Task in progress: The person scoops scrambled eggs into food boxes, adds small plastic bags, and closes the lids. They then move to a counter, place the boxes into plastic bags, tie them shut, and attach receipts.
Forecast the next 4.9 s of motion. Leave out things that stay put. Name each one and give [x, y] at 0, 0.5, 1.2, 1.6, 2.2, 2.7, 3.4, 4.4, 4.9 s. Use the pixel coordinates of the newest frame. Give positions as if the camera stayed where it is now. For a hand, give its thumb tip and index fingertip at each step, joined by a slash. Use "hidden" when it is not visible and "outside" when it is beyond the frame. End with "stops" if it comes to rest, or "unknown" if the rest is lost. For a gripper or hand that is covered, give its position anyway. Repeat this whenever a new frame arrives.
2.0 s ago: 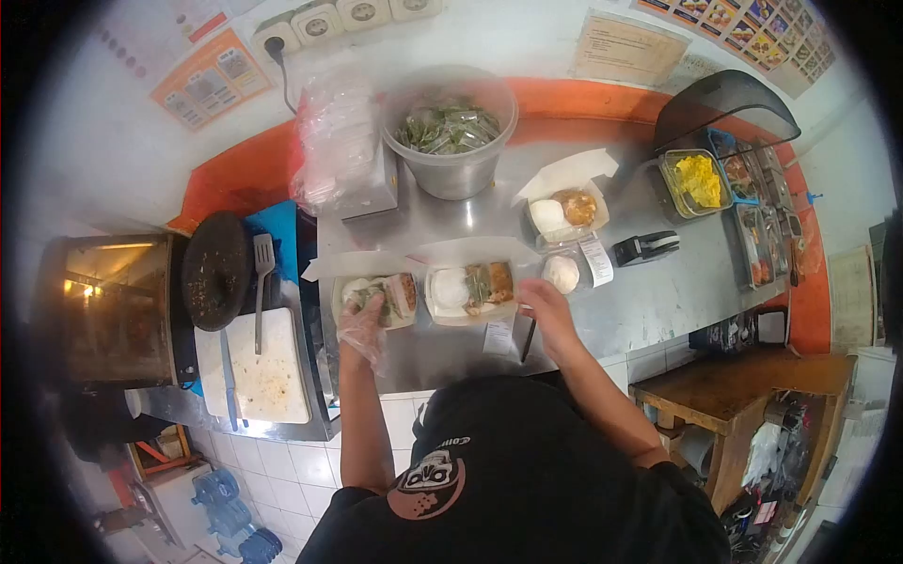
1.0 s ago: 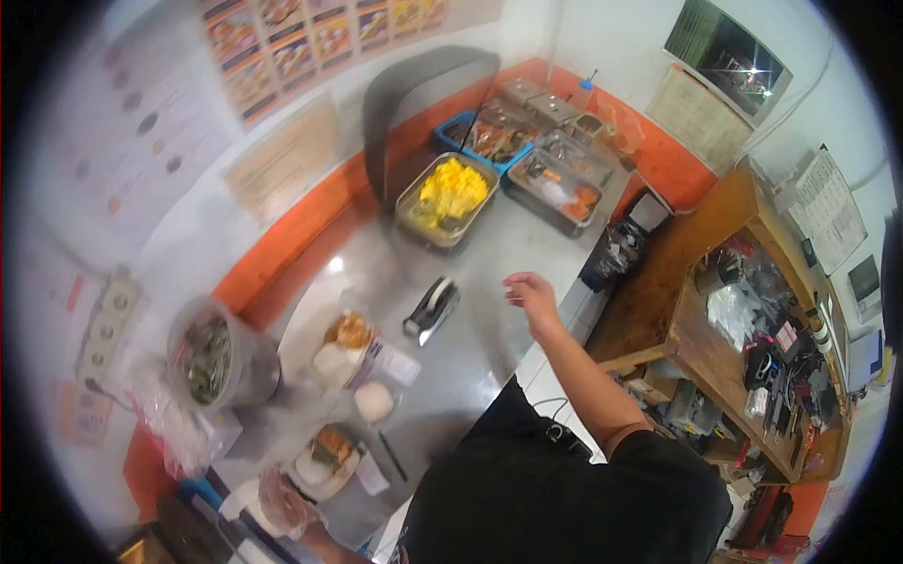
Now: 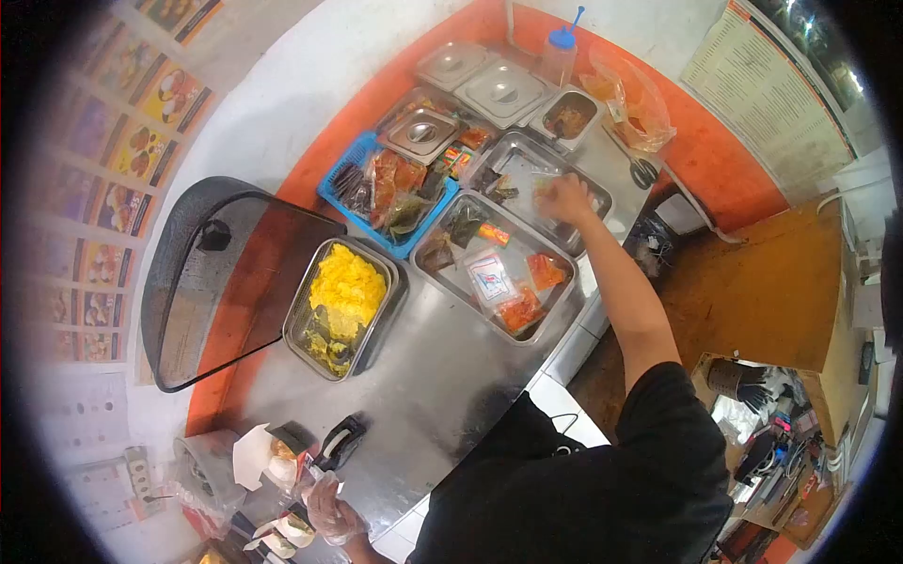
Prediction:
small bag of red sauce: [519, 310] [519, 310] [539, 287] [550, 273] [291, 449] [280, 449] stops
small clear condiment packets: [545, 190] [543, 192] [578, 209] [629, 299] [382, 411] [289, 562] hidden hidden hidden
small bag of green leaves: hidden hidden hidden hidden hidden hidden hidden [244, 459] [284, 462]
left hand: [336, 501]/[332, 482] [349, 489]/[348, 469] [538, 271]/[530, 266] [547, 277]/[538, 269] [288, 480]/[278, 474] [296, 561]/[283, 546] outside/[271, 558] outside outside/[265, 560]
right hand: [541, 200]/[554, 201] [543, 177]/[549, 182] [584, 217]/[586, 216] [640, 301]/[641, 301] [395, 409]/[397, 409] outside/[290, 562] [254, 542]/[249, 537] [230, 484]/[228, 474] [308, 398]/[311, 393]

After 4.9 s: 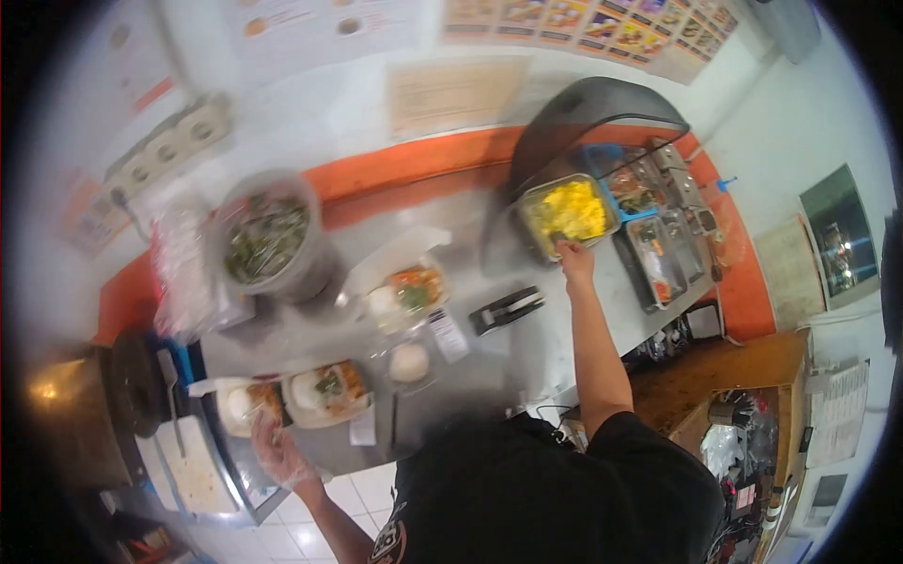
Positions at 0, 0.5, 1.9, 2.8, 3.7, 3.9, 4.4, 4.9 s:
metal serving spoon: [559, 238] [552, 213] [556, 216] [563, 226] [475, 255] [425, 276] [536, 212] [566, 223]
scoop of scrambled eggs: hidden hidden hidden [557, 240] [469, 253] [427, 292] [435, 290] [435, 290]
left hand: [289, 432]/[267, 415] [493, 329]/[498, 320] [563, 249]/[545, 236] [562, 247]/[550, 235] [509, 351]/[499, 325] [489, 366]/[474, 343] [547, 309]/[541, 290] [575, 266]/[553, 255]
right hand: [555, 244]/[553, 244] [547, 219]/[552, 220] [563, 227]/[562, 227] [571, 237]/[575, 245] [492, 242]/[494, 248] [439, 281]/[440, 275] [548, 223]/[550, 223] [574, 238]/[577, 234]

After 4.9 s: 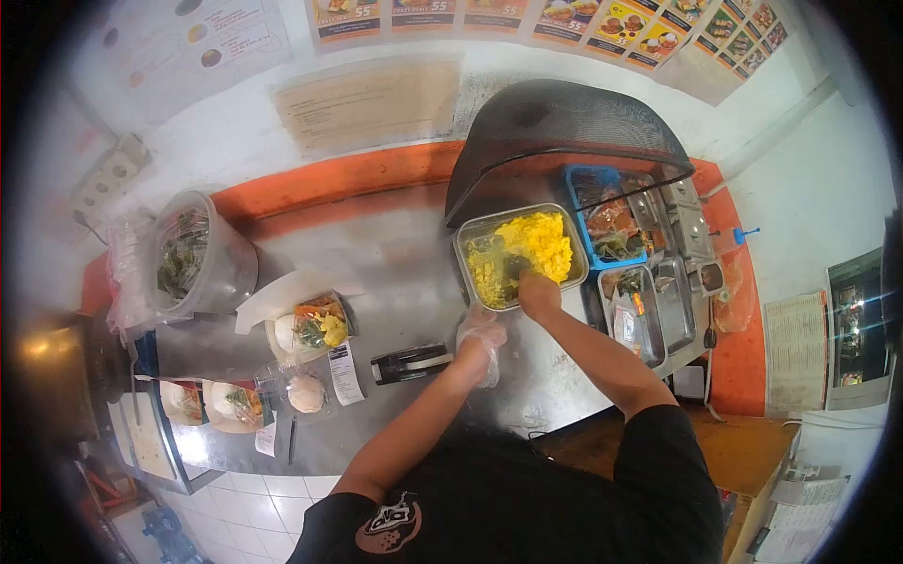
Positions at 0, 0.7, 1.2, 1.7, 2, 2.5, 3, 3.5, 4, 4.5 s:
metal serving spoon: [515, 265] [514, 269] [492, 270] [478, 262] [499, 276] [542, 271] [520, 268] [502, 253] [485, 260] [460, 265]
scoop of scrambled eggs: hidden hidden hidden hidden hidden hidden hidden hidden [478, 260] [458, 263]
left hand: [502, 328]/[486, 305] [498, 327]/[472, 300] [485, 296]/[468, 276] [464, 285]/[474, 279] [465, 290]/[472, 281] [477, 298]/[465, 282] [488, 299]/[489, 290] [476, 287]/[466, 271] [477, 284]/[462, 268] [429, 406]/[435, 370]
right hand: [521, 286]/[527, 280] [521, 276]/[528, 279] [493, 276]/[501, 278] [491, 275]/[498, 276] [507, 285]/[514, 287] [551, 285]/[560, 289] [535, 273]/[543, 284] [506, 263]/[513, 264] [497, 259]/[500, 267] [484, 264]/[486, 273]

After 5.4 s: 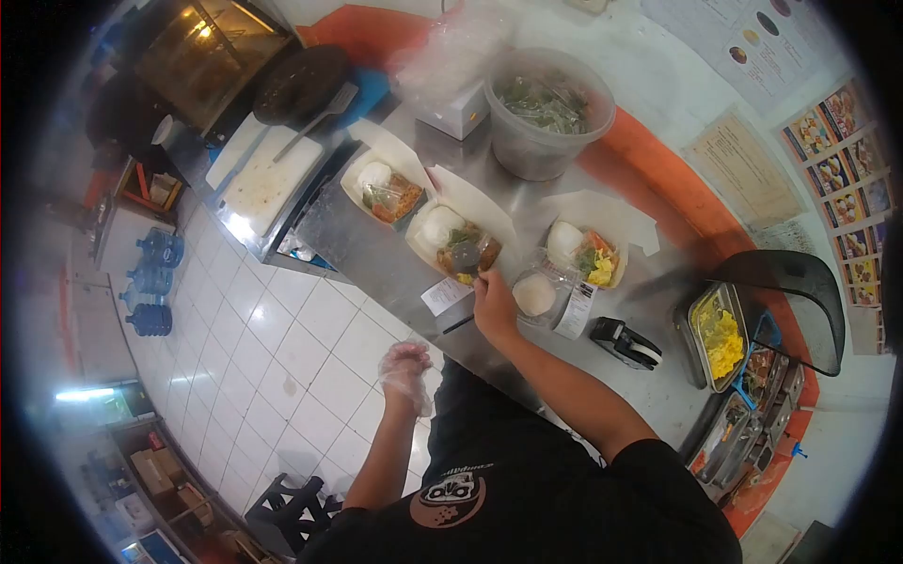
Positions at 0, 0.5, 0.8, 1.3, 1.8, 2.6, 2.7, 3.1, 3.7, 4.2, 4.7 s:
metal serving spoon: [464, 257] [500, 238] [694, 302] [719, 352] [705, 344] [728, 333] [731, 331] [667, 282] [408, 192] [404, 170] [707, 344]
scoop of scrambled eggs: hidden hidden hidden hidden hidden [735, 334] [737, 331] [672, 279] [396, 203] [389, 212] [389, 212]
left hand: [421, 368]/[413, 349] [470, 334]/[473, 319] [577, 375]/[587, 372] [705, 319]/[706, 305] [701, 305]/[697, 302] [701, 327]/[704, 321] [680, 349]/[684, 343] [553, 386]/[576, 371] [337, 315]/[345, 294] [344, 283]/[353, 263] [437, 285]/[457, 267]
right hand: [480, 282]/[484, 279] [533, 258]/[533, 271] [709, 334]/[702, 335] [722, 367]/[721, 368] [713, 356]/[711, 358] [741, 349]/[739, 359] [744, 347]/[742, 356] [693, 299]/[689, 308] [405, 204]/[414, 206] [405, 190]/[411, 190] [709, 353]/[701, 356]

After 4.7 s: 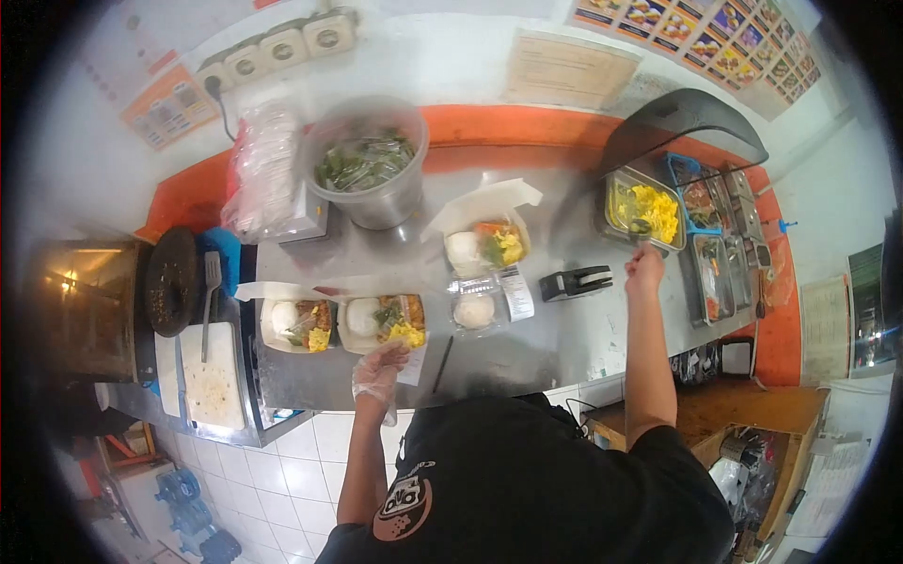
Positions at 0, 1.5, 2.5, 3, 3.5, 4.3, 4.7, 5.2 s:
red-lidded paper food box: [484, 244] [486, 241] [493, 249] [496, 245] [493, 244] [507, 234] stops
metal serving spoon: [639, 228] [632, 202] stops
black tape dispenser: [576, 282] [576, 282] [576, 282] [576, 282] [576, 282] [577, 281] [562, 257] [582, 266]
left hand: [396, 368]/[399, 343] [460, 248]/[449, 249] [483, 274]/[455, 238] [495, 275]/[464, 236] [499, 282]/[486, 269] [515, 263]/[512, 220] [507, 267]/[509, 220] [505, 268]/[508, 222]
right hand: [646, 237]/[641, 244] [520, 228]/[526, 226] [532, 261]/[521, 220] [532, 257]/[521, 220] [537, 249]/[522, 231] [585, 304]/[590, 291] [582, 267]/[587, 256] [594, 285]/[602, 280]

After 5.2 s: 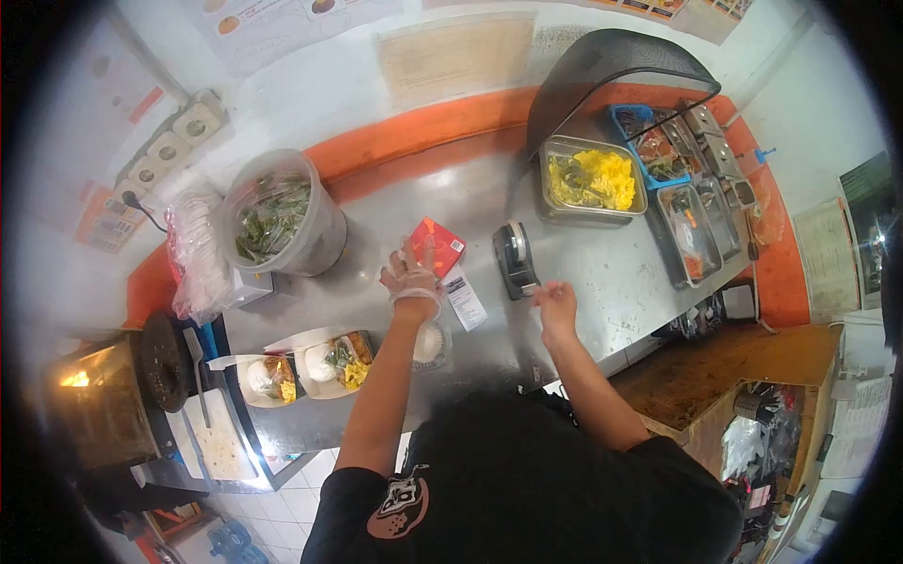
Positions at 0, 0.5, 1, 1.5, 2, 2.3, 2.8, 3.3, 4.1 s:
left hand: [437, 287]/[427, 240] [436, 285]/[428, 235] [439, 281]/[411, 235] [434, 283]/[409, 236] [435, 285]/[409, 236] [434, 287]/[410, 240] [421, 357]/[405, 344] [410, 355]/[382, 348] [424, 373]/[425, 355]
right hand: [534, 285]/[545, 276] [511, 321]/[510, 322] [441, 274]/[454, 267] [447, 275]/[456, 268] [435, 267]/[455, 256] [452, 278]/[466, 266] [430, 360]/[437, 356] [432, 356]/[437, 352] [462, 361]/[469, 357]

